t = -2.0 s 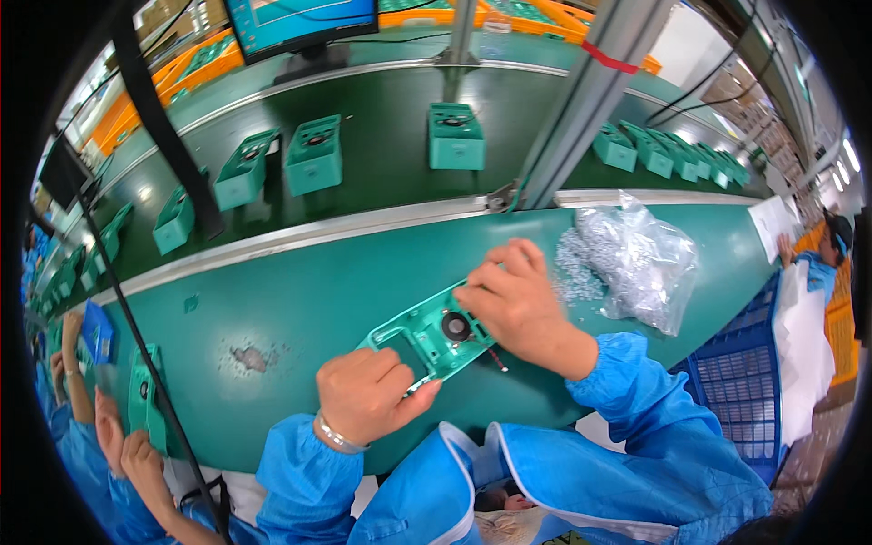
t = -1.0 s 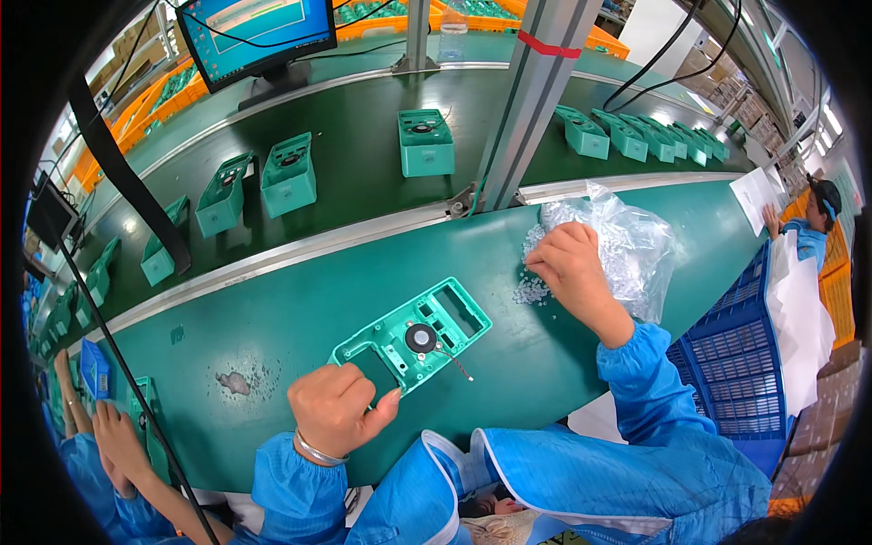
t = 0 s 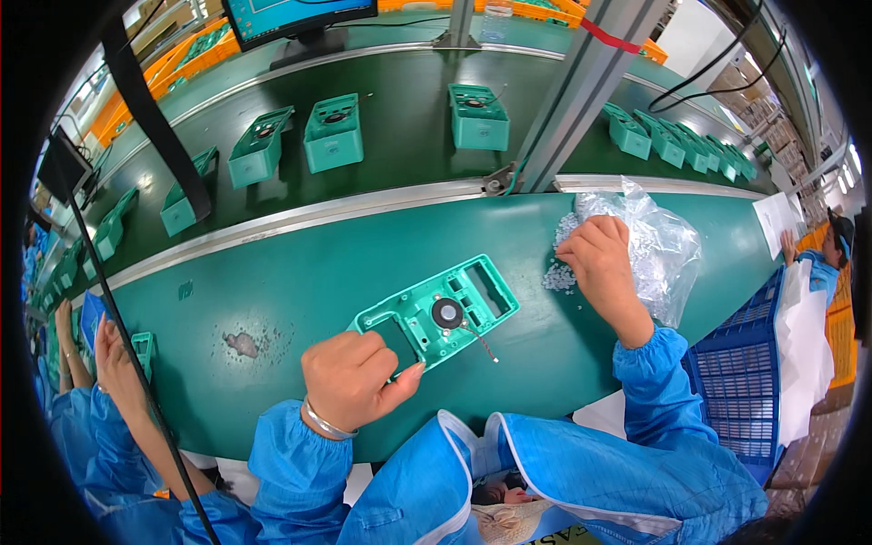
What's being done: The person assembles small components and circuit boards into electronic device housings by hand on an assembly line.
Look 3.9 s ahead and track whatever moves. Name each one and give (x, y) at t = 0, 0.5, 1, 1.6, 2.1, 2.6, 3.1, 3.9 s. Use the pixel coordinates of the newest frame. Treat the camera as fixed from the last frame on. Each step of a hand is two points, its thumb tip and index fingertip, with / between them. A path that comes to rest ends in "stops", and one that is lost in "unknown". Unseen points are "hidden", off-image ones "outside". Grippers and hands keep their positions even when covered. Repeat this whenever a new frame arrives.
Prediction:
green plastic housing with fan: (436, 316) (420, 319) (410, 321) (407, 321) (313, 262) (503, 84) (461, 96) (496, 107)
left hand: (413, 366)/(376, 376) (417, 370)/(378, 382) (418, 371)/(378, 383) (421, 368)/(381, 382) (304, 303)/(284, 330) (449, 165)/(430, 157) (457, 135)/(445, 126) (409, 146)/(390, 131)
right hand: (564, 257)/(565, 254) (470, 345)/(468, 339) (469, 347)/(464, 342) (464, 346)/(461, 340) (464, 326)/(466, 319) (447, 351)/(447, 347) (443, 350)/(443, 345) (440, 353)/(442, 348)

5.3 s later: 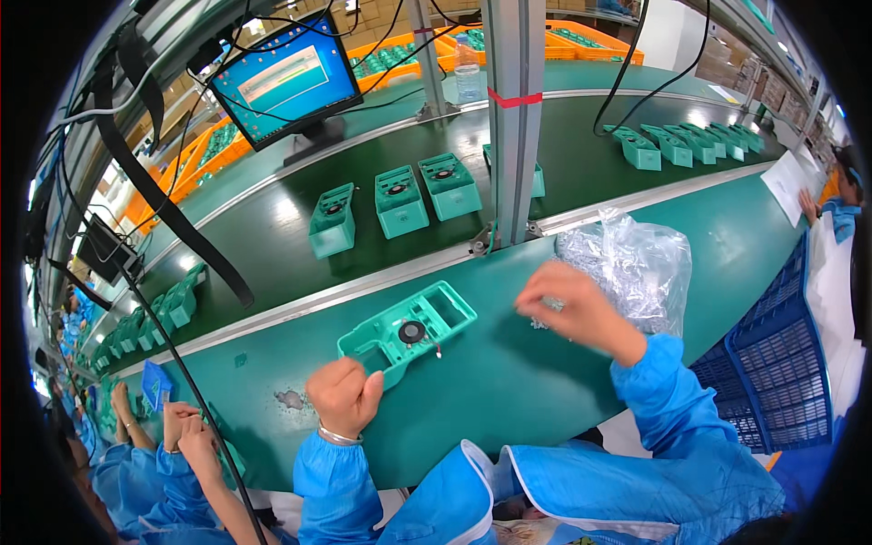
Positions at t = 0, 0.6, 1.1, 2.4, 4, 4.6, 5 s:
green plastic housing with fan: (406, 334) (427, 354) (426, 355) (432, 361) stops
left hand: (379, 371)/(360, 387) (401, 384)/(375, 401) (398, 386)/(375, 399) (420, 399)/(390, 415) stops
right hand: (522, 312)/(523, 305) (544, 272)/(545, 270) (547, 274)/(548, 270) (461, 323)/(454, 321) (552, 272)/(551, 268) (554, 267)/(553, 265) (466, 374)/(462, 370)

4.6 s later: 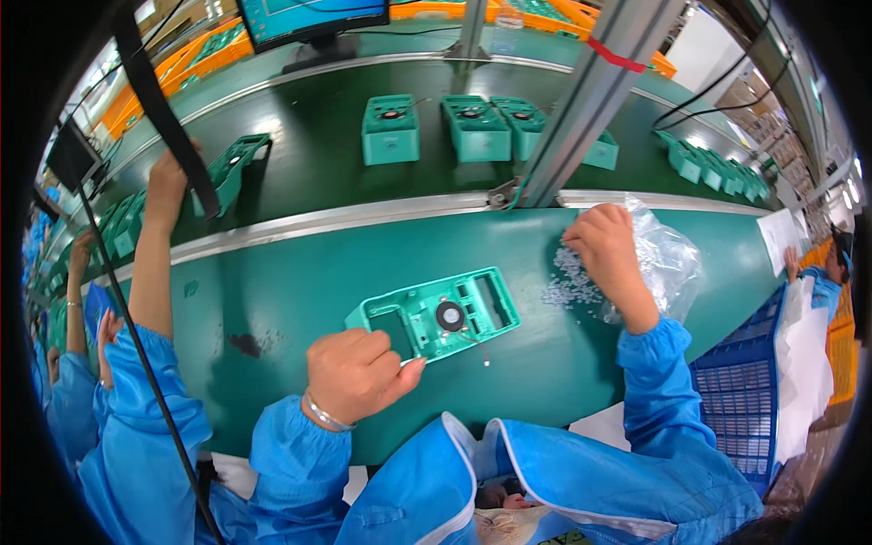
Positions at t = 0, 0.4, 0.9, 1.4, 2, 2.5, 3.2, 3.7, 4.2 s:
green plastic housing with fan: (436, 319) (424, 319) (420, 322) (421, 322) (310, 199) (341, 133) (396, 144) stops
green plastic housing with fan: (151, 198) (151, 198) (151, 198) (151, 198) (151, 198) (151, 198) (173, 185) (224, 141) (461, 282)
left hand: (411, 364)/(377, 379) (412, 363)/(378, 380) (416, 365)/(378, 384) (412, 366)/(376, 379) (316, 231)/(295, 260) (351, 157)/(337, 144) (179, 209)/(159, 192) (214, 199)/(209, 194) (395, 347)/(379, 353)
right hand: (570, 241)/(571, 240) (472, 340)/(471, 336) (469, 346)/(461, 343) (476, 333)/(469, 325) stops

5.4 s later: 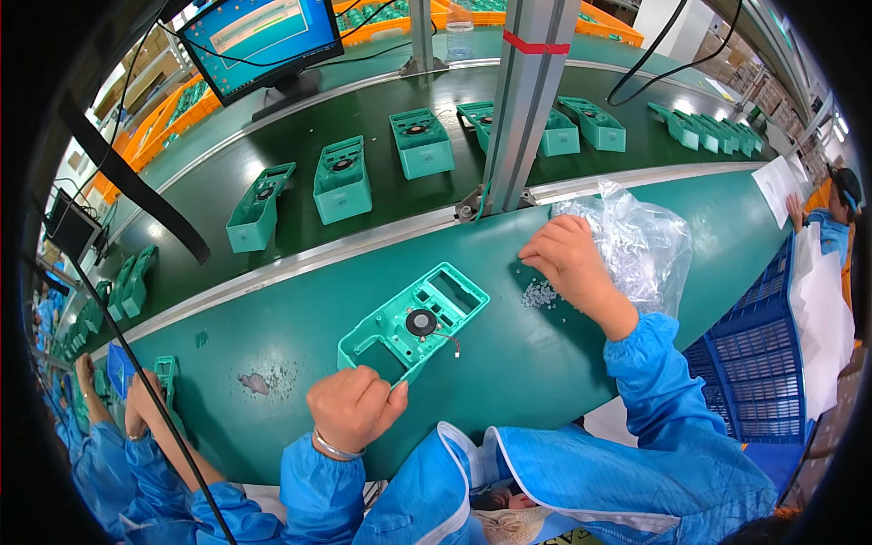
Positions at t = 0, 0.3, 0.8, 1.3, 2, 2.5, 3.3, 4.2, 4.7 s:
green plastic housing with fan: (413, 326) (412, 326) (410, 328) (410, 336) stops
left hand: (397, 384)/(377, 399) (397, 384)/(377, 399) (401, 384)/(381, 398) (406, 390)/(385, 409) (414, 394)/(389, 415) unknown
right hand: (526, 263)/(528, 257) (525, 272)/(525, 266) (534, 269)/(527, 266) (494, 273)/(492, 268) (447, 296)/(440, 291) (445, 303)/(431, 295) (544, 262)/(545, 258) (539, 279)/(537, 275) (539, 275)/(539, 272)

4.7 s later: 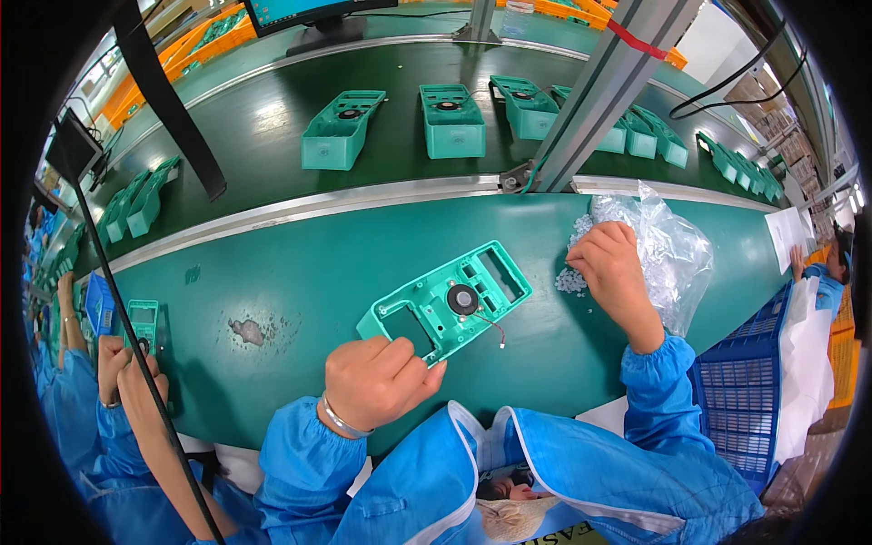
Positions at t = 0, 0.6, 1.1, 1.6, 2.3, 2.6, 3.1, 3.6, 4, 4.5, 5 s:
green plastic housing with fan: (447, 302) (441, 304) (433, 307) (436, 309) (436, 310) (424, 277) (309, 129) (366, 119) stops
green plastic housing with fan: hidden hidden hidden hidden hidden hidden (183, 170) (183, 170) (195, 172) (363, 229) (435, 278)
left hand: (424, 365)/(400, 381) (430, 364)/(401, 381) (430, 365)/(403, 383) (434, 365)/(405, 383) (436, 365)/(406, 381) (404, 341)/(377, 359) (284, 159)/(270, 182) (298, 143)/(285, 120) (224, 187)/(204, 181) (316, 278)/(304, 281) (380, 332)/(369, 331)
right hand: (574, 262)/(575, 259) (491, 320)/(490, 312) (483, 339)/(483, 328) (492, 337)/(480, 327) (482, 326)/(477, 323) (495, 312)/(497, 303) (458, 348)/(454, 344) (459, 345)/(458, 343) (443, 343)/(444, 338) (517, 280)/(518, 275) (550, 271)/(559, 263)

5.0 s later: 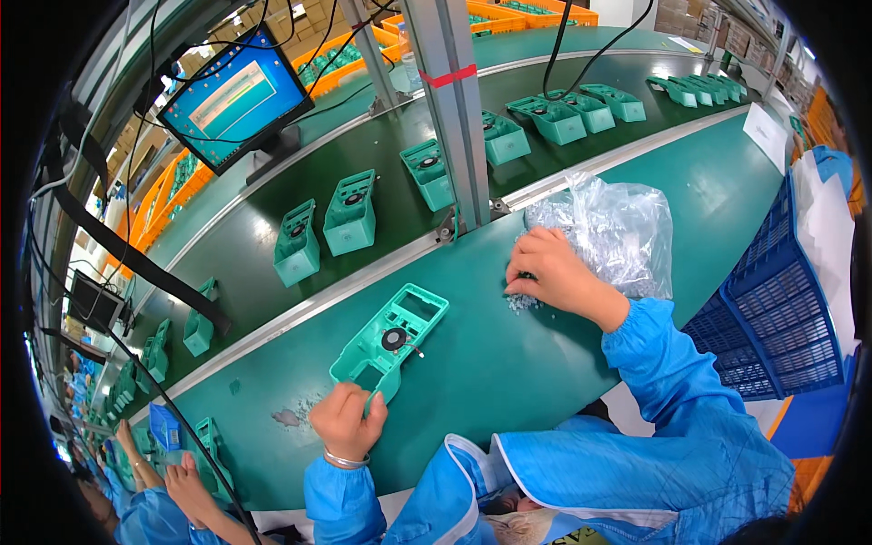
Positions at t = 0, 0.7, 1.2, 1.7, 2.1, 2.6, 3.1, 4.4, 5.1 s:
green plastic housing with fan: (390, 343) (389, 345) (391, 345) (391, 348) (396, 365) (391, 367) (340, 338) (291, 254) (291, 254)
green plastic housing with fan: (200, 319) (200, 319) (200, 319) (200, 319) (200, 319) (200, 319) (200, 319) (232, 289) (340, 384)
left hand: (376, 395)/(367, 397) (380, 399)/(367, 406) (382, 400)/(369, 408) (394, 401)/(379, 414) (411, 410)/(391, 427) (414, 409)/(392, 431) (364, 389)/(348, 406) (271, 335)/(262, 337) (430, 407)/(410, 428)
right hand: (510, 294)/(515, 284) (515, 277)/(515, 269) (522, 285)/(520, 282) (520, 280)/(516, 279) (420, 319)/(420, 316) (434, 364)/(431, 362) (462, 330)/(459, 325) (459, 344)/(458, 340) (436, 316)/(437, 312)

